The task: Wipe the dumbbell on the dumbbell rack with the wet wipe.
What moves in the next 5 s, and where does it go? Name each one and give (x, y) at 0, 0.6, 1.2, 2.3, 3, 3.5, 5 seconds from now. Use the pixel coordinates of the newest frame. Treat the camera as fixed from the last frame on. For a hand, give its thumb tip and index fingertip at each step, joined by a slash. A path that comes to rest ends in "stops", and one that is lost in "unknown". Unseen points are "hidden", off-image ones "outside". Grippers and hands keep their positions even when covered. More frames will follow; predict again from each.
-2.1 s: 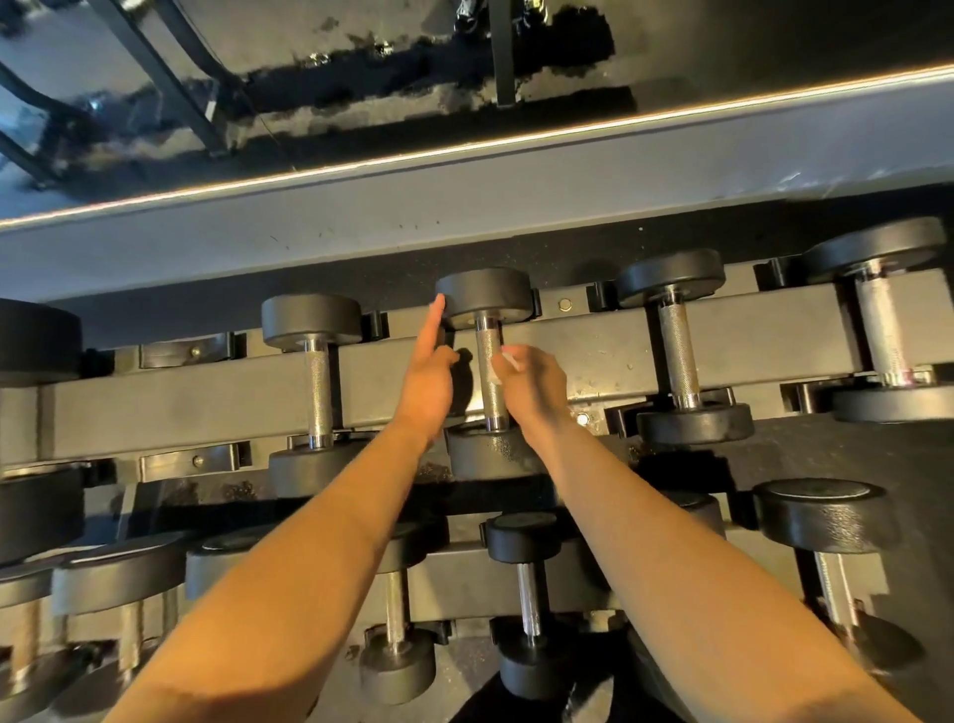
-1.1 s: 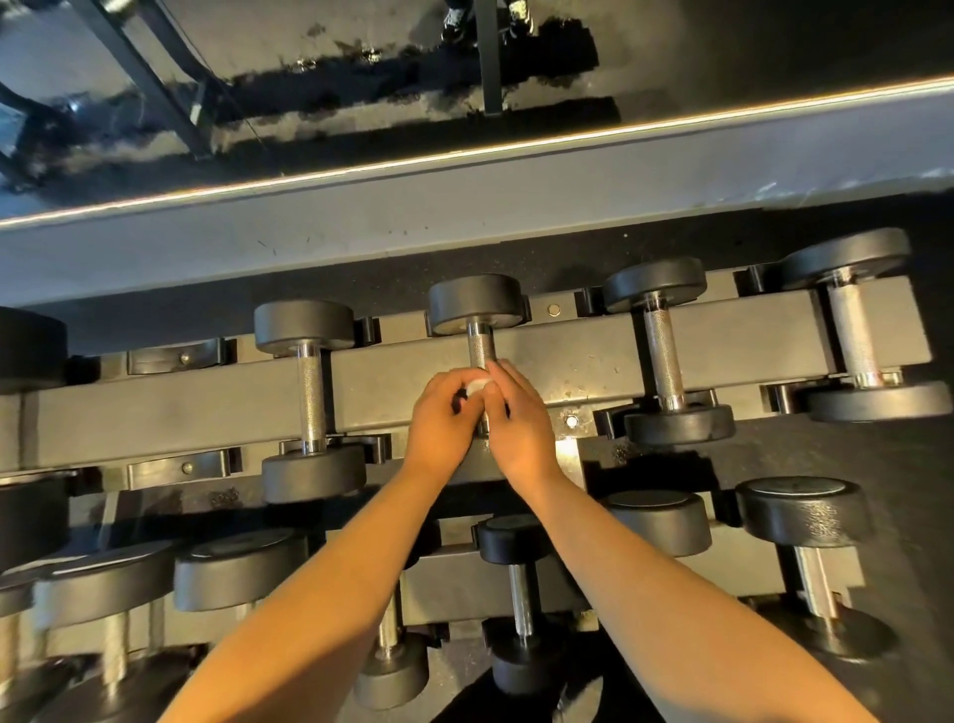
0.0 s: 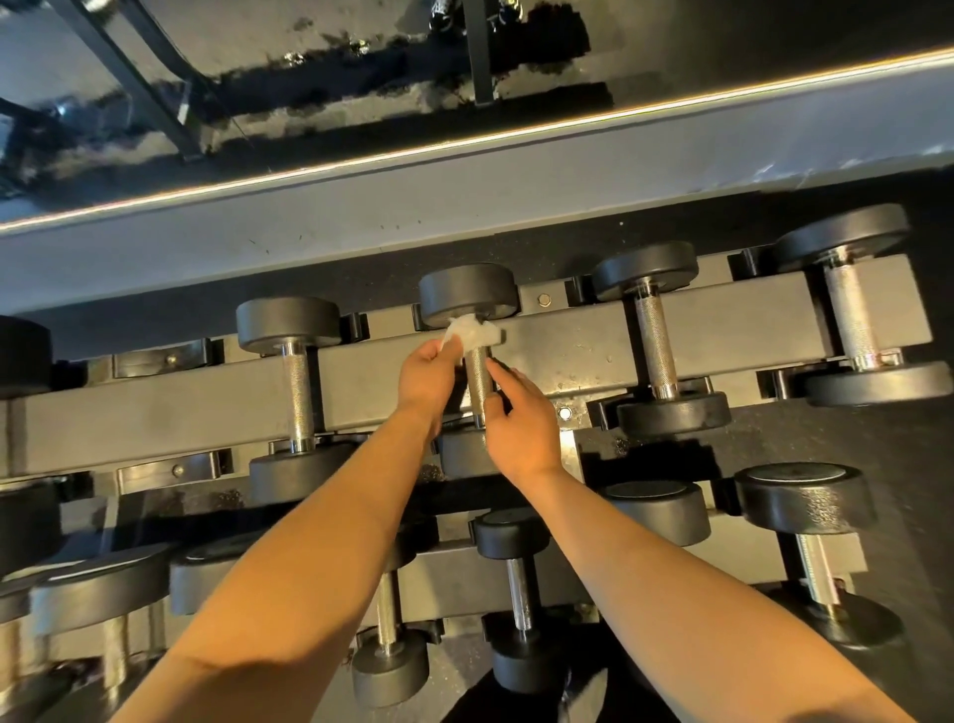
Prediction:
white wet wipe: (471, 332) (465, 332) hidden (496, 390) (474, 373) (503, 557) (504, 439)
left hand: (458, 340)/(468, 355) (459, 332)/(465, 340) (458, 364)/(472, 366) (482, 403)/(490, 383) (467, 393)/(484, 396) (475, 567)/(491, 582) (457, 476)/(442, 436)
right hand: (493, 390)/(489, 356) (498, 394)/(487, 360) (507, 396)/(488, 367) (515, 388)/(495, 369) (507, 382)/(497, 372) (542, 563)/(526, 549) (518, 460)/(515, 435)

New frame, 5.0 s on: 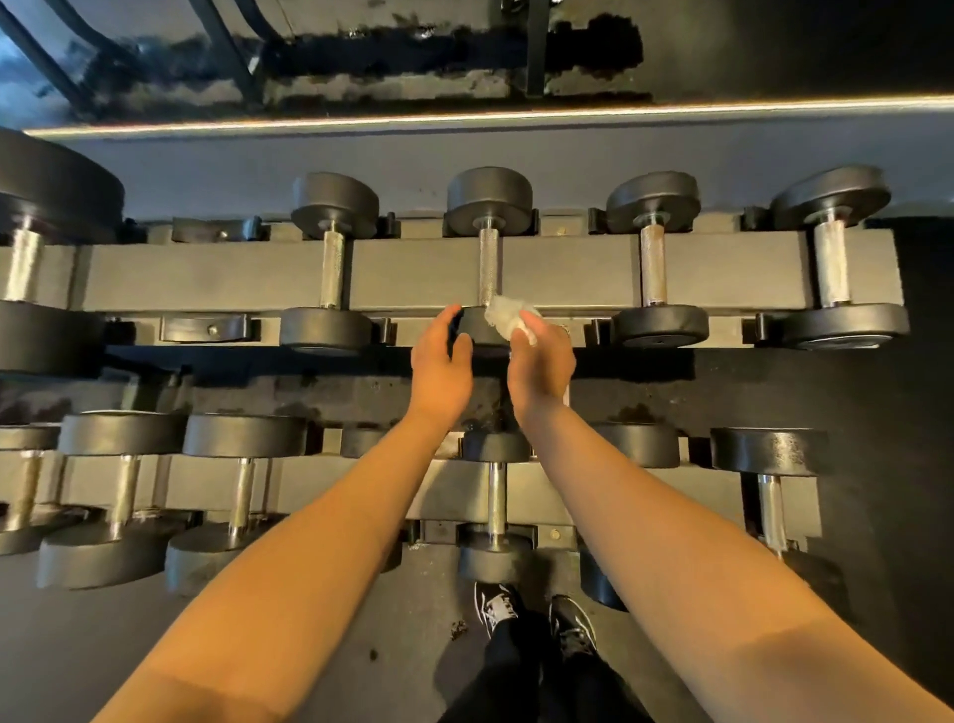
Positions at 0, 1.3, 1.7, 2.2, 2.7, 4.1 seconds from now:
white wet wipe: (507, 316) (434, 304) (700, 281) (624, 318) (634, 412) (511, 585)
left hand: (463, 335)/(454, 304) (465, 317)/(456, 291) (705, 345)/(718, 292) (648, 335)/(616, 312) (638, 434)/(655, 429) (496, 591)/(502, 571)
right hand: (516, 333)/(517, 317) (534, 348)/(525, 317) (723, 301)/(703, 297) (718, 318)/(706, 298) (638, 427)/(637, 411) (519, 570)/(515, 560)

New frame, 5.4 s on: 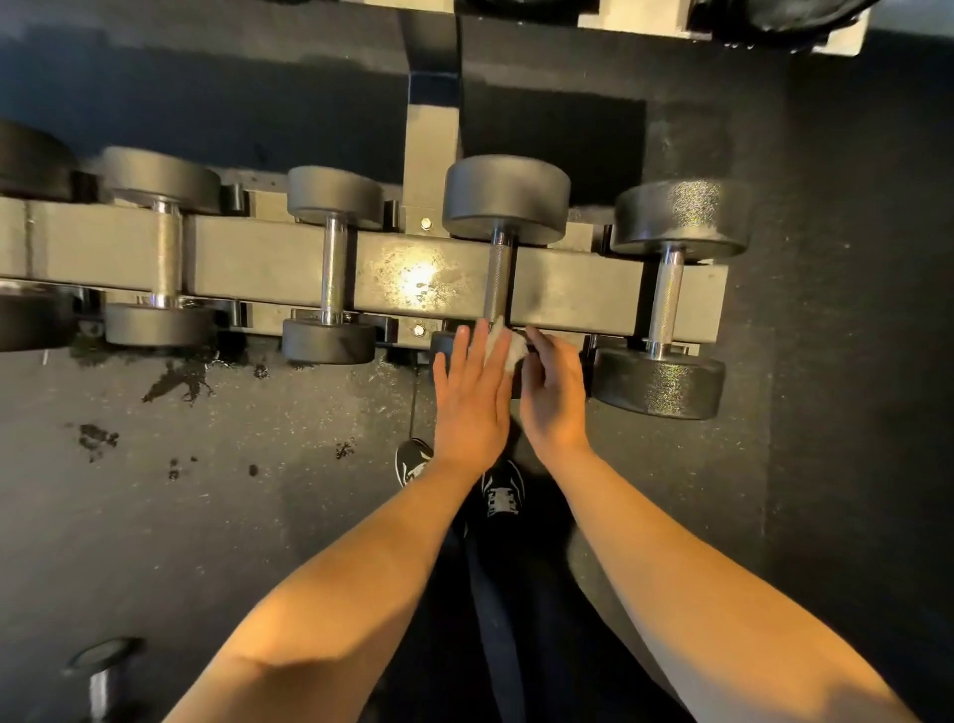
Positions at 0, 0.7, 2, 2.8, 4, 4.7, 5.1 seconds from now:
white wet wipe: (507, 346) (381, 285) (343, 262) (346, 251) (317, 269) (312, 235) (305, 290)
left hand: (490, 369)/(486, 323) (373, 296)/(374, 292) (293, 300)/(316, 277) (290, 306)/(315, 285) (292, 280)/(299, 264) (327, 231)/(325, 234) (307, 294)/(308, 299)
right hand: (534, 357)/(531, 332) (392, 299)/(392, 281) (342, 281)/(330, 269) (354, 253)/(340, 244) (314, 300)/(312, 278) (342, 289)/(342, 250) (329, 307)/(330, 245)

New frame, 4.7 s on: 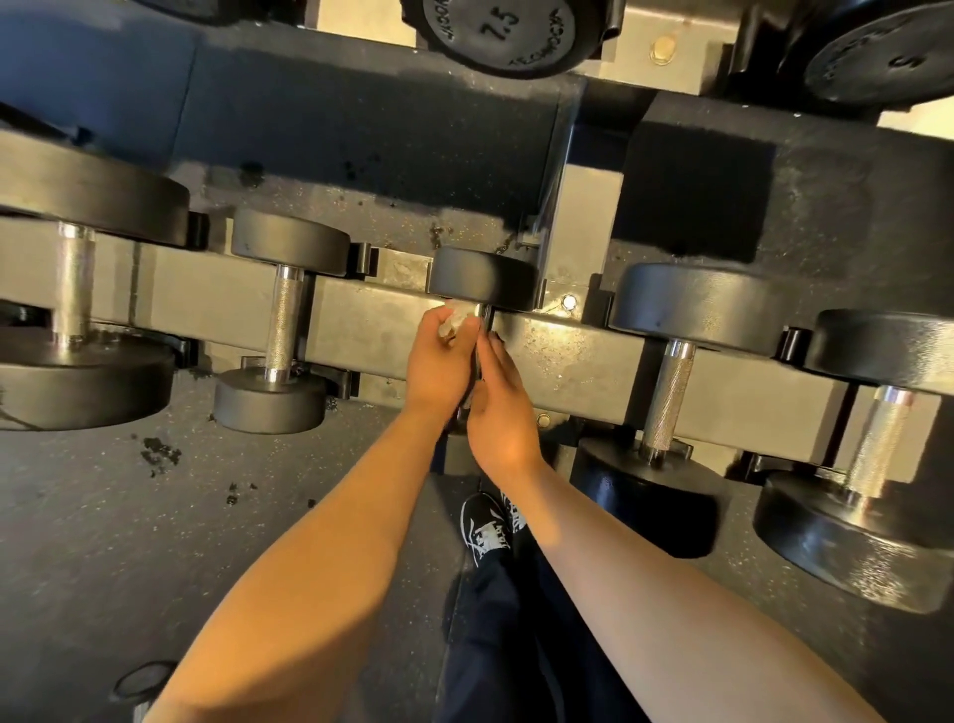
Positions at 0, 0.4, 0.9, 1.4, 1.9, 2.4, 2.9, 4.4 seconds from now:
white wet wipe: (455, 319) (439, 380) (437, 381) (466, 346) (453, 390) (454, 387) (465, 382) (466, 382)
left hand: (474, 318)/(469, 317) (441, 386)/(440, 391) (439, 386)/(439, 389) (451, 387)/(437, 359) (448, 410)/(430, 378) (443, 413)/(430, 372) (444, 415)/(437, 359) (435, 418)/(441, 368)
right hand: (482, 385)/(484, 337) (467, 406)/(479, 337) (473, 407)/(481, 336) (481, 350)/(472, 352) (479, 399)/(453, 386) (476, 397)/(456, 380) (479, 402)/(461, 387) (440, 399)/(451, 406)

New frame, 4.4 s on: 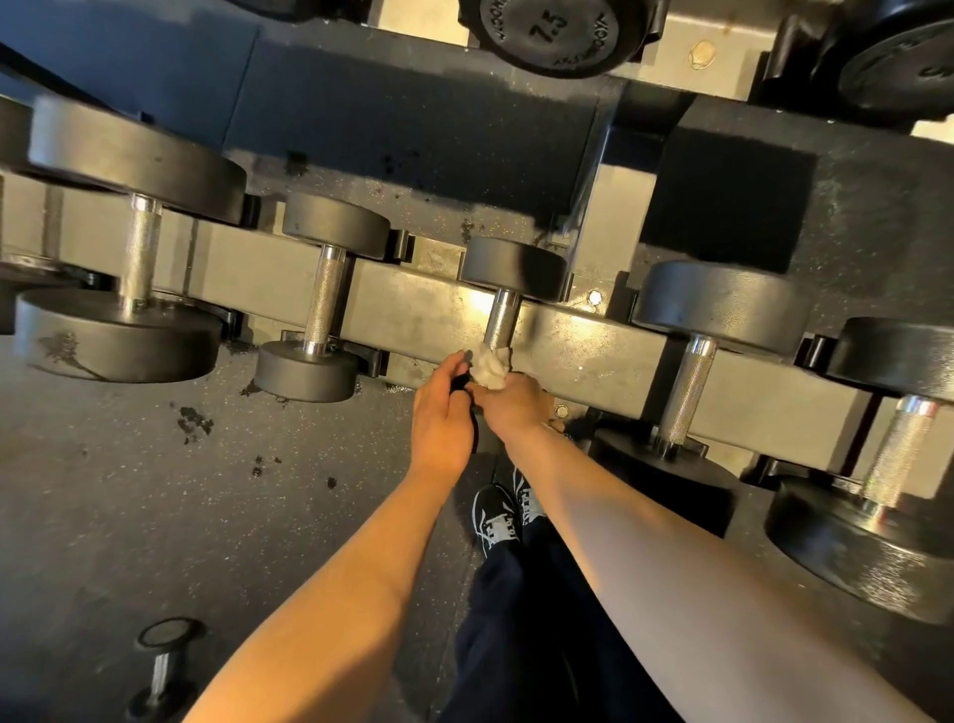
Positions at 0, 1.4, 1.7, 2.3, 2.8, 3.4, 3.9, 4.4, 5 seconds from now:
white wet wipe: (490, 367) (486, 385) (519, 317) (486, 357) (370, 248) outside outside outside outside
left hand: (459, 397)/(468, 351) (452, 396)/(462, 349) (458, 390)/(465, 352) (468, 392)/(469, 345) (390, 231)/(388, 267) outside outside outside outside
right hand: (464, 381)/(475, 388) (484, 385)/(478, 384) (516, 321)/(504, 324) (496, 358)/(494, 349) (461, 154)/(428, 196) outside outside outside outside

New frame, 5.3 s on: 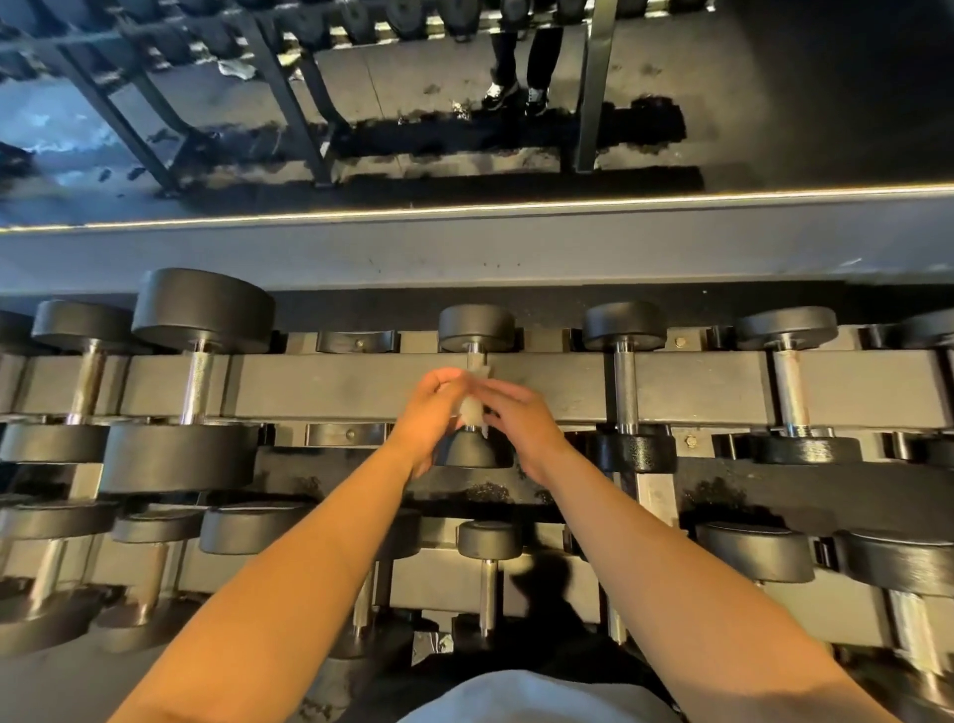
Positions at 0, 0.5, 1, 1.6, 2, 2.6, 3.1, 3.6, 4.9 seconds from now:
white wet wipe: (473, 395) (450, 353) (459, 385) (460, 402) (474, 362) (469, 378) (464, 392) (480, 375) (485, 376)
left hand: (470, 378)/(471, 382) (460, 375)/(467, 358) (455, 386)/(463, 368) (461, 396)/(473, 387) (460, 362)/(470, 351) (453, 375)/(466, 368) (464, 394)/(465, 369) (472, 387)/(465, 361) (454, 405)/(470, 381)
right hand: (474, 387)/(462, 382) (470, 386)/(477, 362) (482, 401)/(482, 370) (488, 408)/(482, 376) (494, 408)/(483, 381) (495, 406)/(487, 381) (478, 396)/(475, 384) (485, 370)/(486, 368) (482, 374)/(482, 368)

